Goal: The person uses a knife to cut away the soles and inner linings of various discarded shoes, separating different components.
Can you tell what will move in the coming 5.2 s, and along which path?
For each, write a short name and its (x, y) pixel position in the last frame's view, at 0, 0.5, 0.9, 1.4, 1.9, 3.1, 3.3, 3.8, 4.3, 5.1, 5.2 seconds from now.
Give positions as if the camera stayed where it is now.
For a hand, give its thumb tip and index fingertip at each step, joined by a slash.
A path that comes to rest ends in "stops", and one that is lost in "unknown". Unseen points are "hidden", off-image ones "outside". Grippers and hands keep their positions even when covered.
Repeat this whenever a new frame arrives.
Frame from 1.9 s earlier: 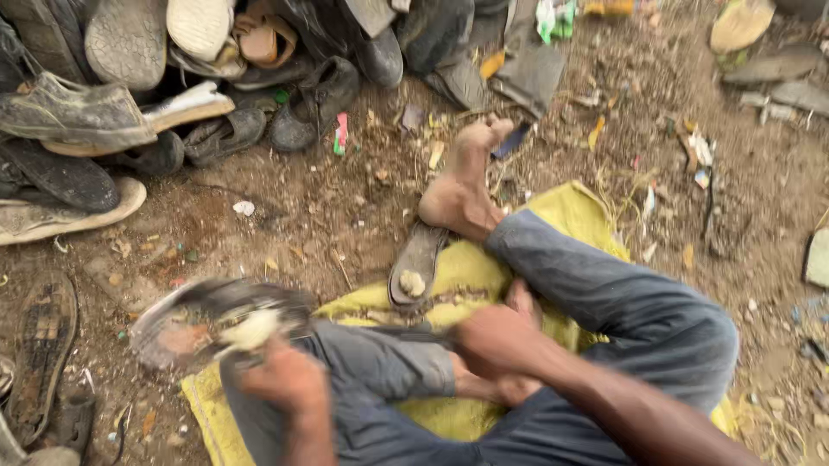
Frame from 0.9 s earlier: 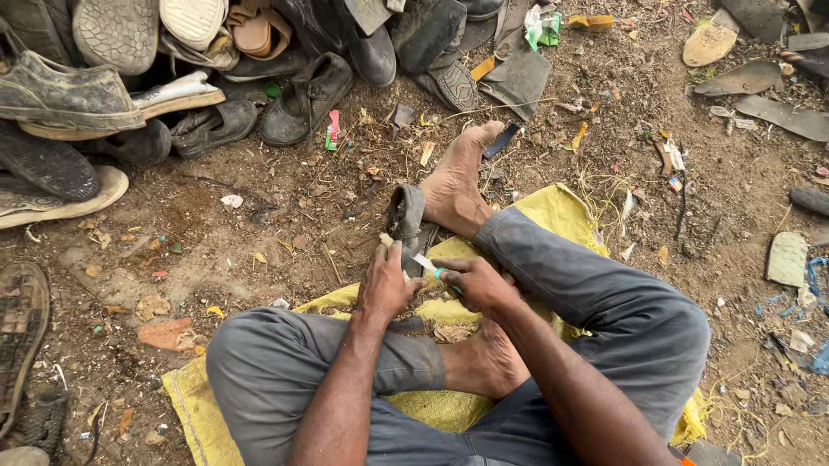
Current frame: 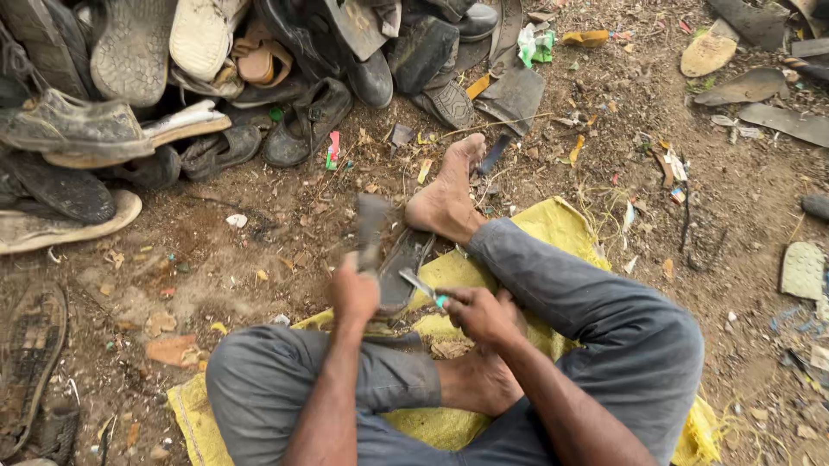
knife with teal handle: (431, 294) (426, 292) (421, 291) (418, 274) (406, 285) (408, 282) (408, 282) (406, 284) (415, 274) (437, 279) (444, 280)
flat grey sole piece with a hole: (355, 23) (355, 23) (355, 23) (355, 23) outside hidden hidden hidden hidden hidden hidden
dusty grey-brown lace-up shoe: (132, 52) (132, 52) (132, 52) (132, 52) (132, 52) (132, 52) (132, 52) (180, 94) (333, 235) (358, 215) (368, 219)
left hand: (366, 277)/(365, 262) (646, 152)/(626, 77) (377, 281)/(380, 298) (239, 323)/(240, 315) (345, 4)/(318, 8) (82, 218)/(21, 208) (144, 106)/(75, 71) (220, 167)/(168, 127) (292, 259)/(320, 254) (348, 268)/(340, 258) (356, 278)/(354, 266)
right hand: (441, 301)/(431, 289) (434, 320)/(431, 311) (431, 302)/(422, 287) (422, 287)/(420, 269) (420, 299)/(422, 279) (412, 295)/(415, 281) (412, 295)/(413, 275) (409, 296)/(412, 278) (419, 290)/(422, 281) (438, 295)/(437, 284) (444, 297)/(443, 286)

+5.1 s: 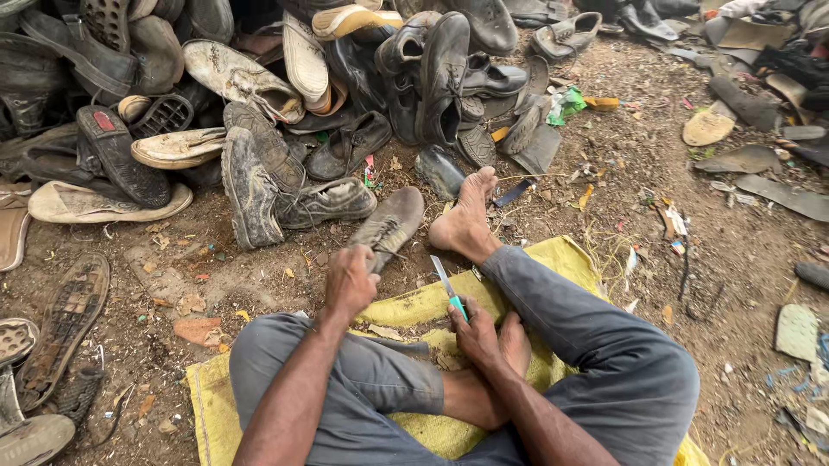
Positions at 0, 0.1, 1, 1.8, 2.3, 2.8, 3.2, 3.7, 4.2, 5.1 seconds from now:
knife with teal handle: (451, 293) (457, 292) (443, 306) (412, 289) (414, 300) (420, 322) (414, 337) (399, 371) (475, 349) (459, 338)
dusty grey-brown lace-up shoe: (386, 229) (394, 233) (409, 262) (405, 261) (413, 263) (422, 269) (426, 270) (422, 278) (429, 270) (467, 263)
left hand: (372, 272)/(366, 262) (377, 282)/(378, 271) (391, 284)/(386, 297) (396, 284)/(403, 289) (403, 284)/(403, 279) (415, 295)/(416, 291) (423, 297)/(427, 292) (400, 279)/(406, 274) (415, 309)/(428, 301) (496, 303)/(498, 295)
right hand: (450, 306)/(450, 297) (456, 307)/(455, 298) (448, 322)/(454, 316) (418, 303)/(425, 304) (411, 302)/(416, 314) (416, 326)/(422, 332) (411, 340)/(413, 344) (395, 379)/(396, 392) (476, 361)/(472, 372) (449, 340)/(443, 358)

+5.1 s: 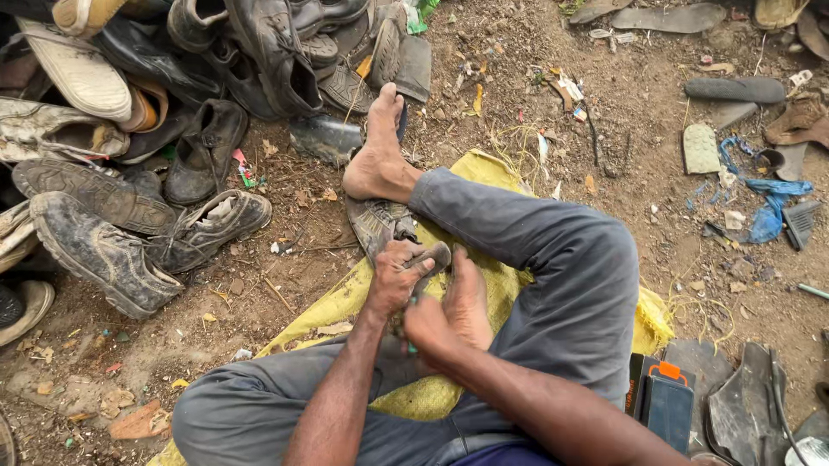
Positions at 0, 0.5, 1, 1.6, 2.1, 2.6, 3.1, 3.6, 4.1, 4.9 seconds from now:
knife with teal handle: (413, 308) (431, 316) (412, 279) (380, 289) (361, 323) (378, 266) (361, 256) (366, 294) (369, 298) (355, 267)
dusty grey-brown lace-up shoe: (389, 233) (394, 242) (303, 294) (270, 305) (275, 304) (290, 294) (285, 296) (272, 291) (278, 289) (299, 278)
left hand: (431, 264)/(430, 255) (391, 281)/(406, 257) (386, 275)/(388, 267) (332, 258)/(322, 249) (329, 250)/(323, 249) (328, 238)/(326, 234) (326, 242)/(319, 237) (302, 240)/(297, 231) (330, 285)/(326, 258) (341, 255)/(330, 254)
right hand: (405, 315)/(406, 333) (427, 324)/(427, 335) (405, 282)/(412, 294) (378, 293)/(385, 282) (367, 334)/(372, 330) (382, 277)/(375, 266) (357, 264)/(362, 268) (371, 300)/(366, 287) (379, 307)/(373, 298) (354, 271)/(356, 263)

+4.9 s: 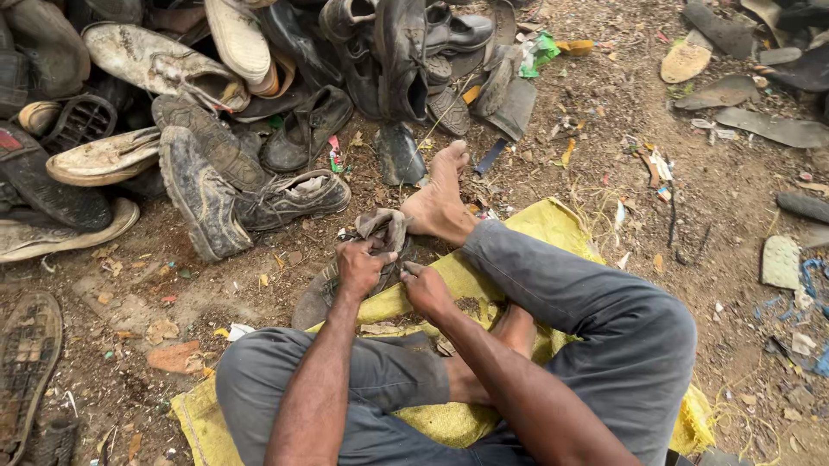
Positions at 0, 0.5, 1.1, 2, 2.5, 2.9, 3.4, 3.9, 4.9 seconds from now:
knife with teal handle: (404, 271) (396, 288) (386, 321) (429, 292) (447, 275) (430, 245) (438, 272) (432, 267) (426, 301)
dusty grey-brown lace-up shoe: (350, 265) (342, 267) (347, 260) (347, 253) (397, 230) (395, 223) (393, 239) stops
left hand: (395, 256)/(383, 252) (389, 255)/(382, 250) (372, 248)/(370, 242) (382, 233)/(374, 238) (414, 241)/(402, 218) (405, 197)/(403, 197) (402, 216)/(404, 216) (383, 214)/(389, 211) (381, 209)/(387, 205)
right hand: (404, 274)/(405, 267) (396, 304)/(396, 297) (391, 335)/(388, 324) (430, 306)/(428, 285) (448, 282)/(447, 267) (435, 253)/(430, 241) (443, 282)/(438, 272) (439, 278)/(435, 271) (429, 308)/(426, 303)

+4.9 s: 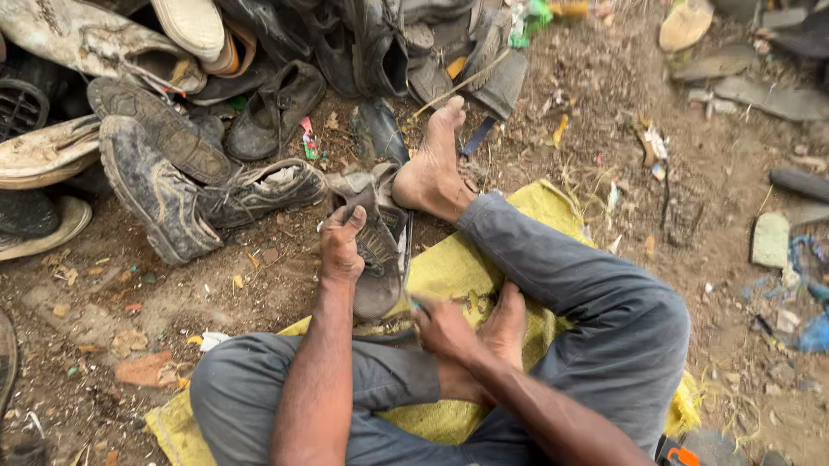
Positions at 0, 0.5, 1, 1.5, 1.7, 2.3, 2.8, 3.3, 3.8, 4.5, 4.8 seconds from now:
knife with teal handle: (412, 302) (415, 353) (394, 355) (390, 342) (413, 336) (444, 326) (437, 342) (435, 328) (471, 332) (453, 260) (447, 258)
dusty grey-brown lace-up shoe: (376, 246) (380, 246) (366, 253) (382, 242) (373, 252) (386, 255) (380, 262) (386, 260) (379, 272) (371, 270) (370, 270)
cream insole: hidden (424, 283) (424, 283) (424, 283) (424, 283) (424, 283) (424, 283) (424, 283) (424, 283) (419, 259) (413, 252)
left hand: (360, 208)/(367, 203) (351, 202)/(358, 193) (336, 202)/(345, 201) (379, 307)/(384, 289) (368, 297)/(361, 299) (426, 296)/(421, 298) (443, 286)/(437, 282) (442, 278)/(436, 276) (391, 315)/(392, 315) (393, 310)/(390, 312) (401, 321)/(391, 317)
right hand: (415, 310)/(411, 303) (416, 366)/(417, 353) (397, 369)/(399, 356) (411, 365)/(401, 342) (416, 347)/(408, 335) (445, 328)/(451, 324) (433, 338)/(442, 332) (435, 351)/(439, 343) (465, 330)/(482, 317) (447, 281)/(450, 248) (444, 272)/(447, 244)

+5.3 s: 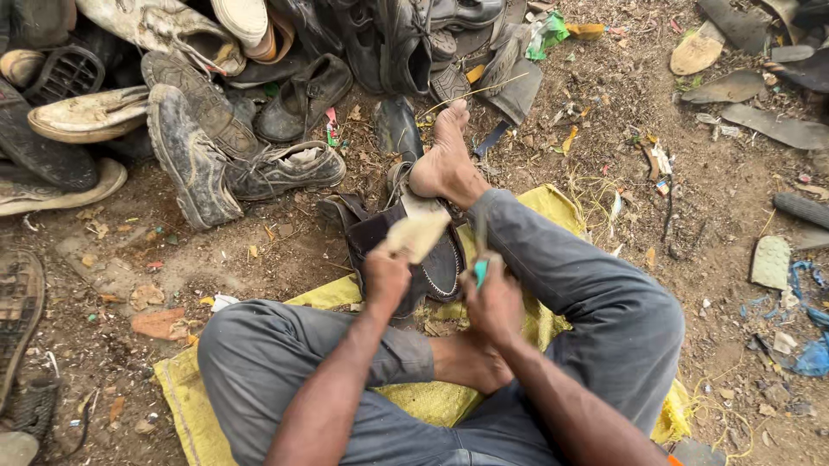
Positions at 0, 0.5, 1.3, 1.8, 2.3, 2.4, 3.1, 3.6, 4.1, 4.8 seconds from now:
knife with teal handle: (481, 259) (463, 262) (411, 216) (407, 234) (410, 275) (399, 271) (387, 272) (440, 331) (440, 335) (477, 267)
dusty grey-brown lace-up shoe: (376, 243) (376, 243) (372, 261) (367, 262) (362, 273) (358, 270) (341, 273) (204, 243) (434, 136) outside
cream insole: (416, 230) (264, 151) (232, 77) stops
black sole with white stitching: (440, 263) (440, 263) (440, 263) (440, 263) (440, 263) (440, 263) (440, 263) (440, 263) (422, 241) outside
left hand: (416, 249)/(413, 253) (270, 196)/(272, 188) (388, 212)/(374, 217) (383, 212)/(370, 218) (364, 221)/(348, 233) (360, 218)/(346, 229) (331, 238)/(320, 252) (148, 222)/(154, 235) (439, 173)/(414, 139) (261, 282)/(257, 287)
right hand: (460, 278)/(476, 260) (457, 277)/(459, 268) (415, 229)/(410, 215) (422, 257)/(413, 231) (428, 289)/(413, 267) (420, 289)/(407, 270) (407, 299)/(405, 297) (452, 339)/(447, 328) (458, 344)/(450, 335) (484, 279)/(475, 262)

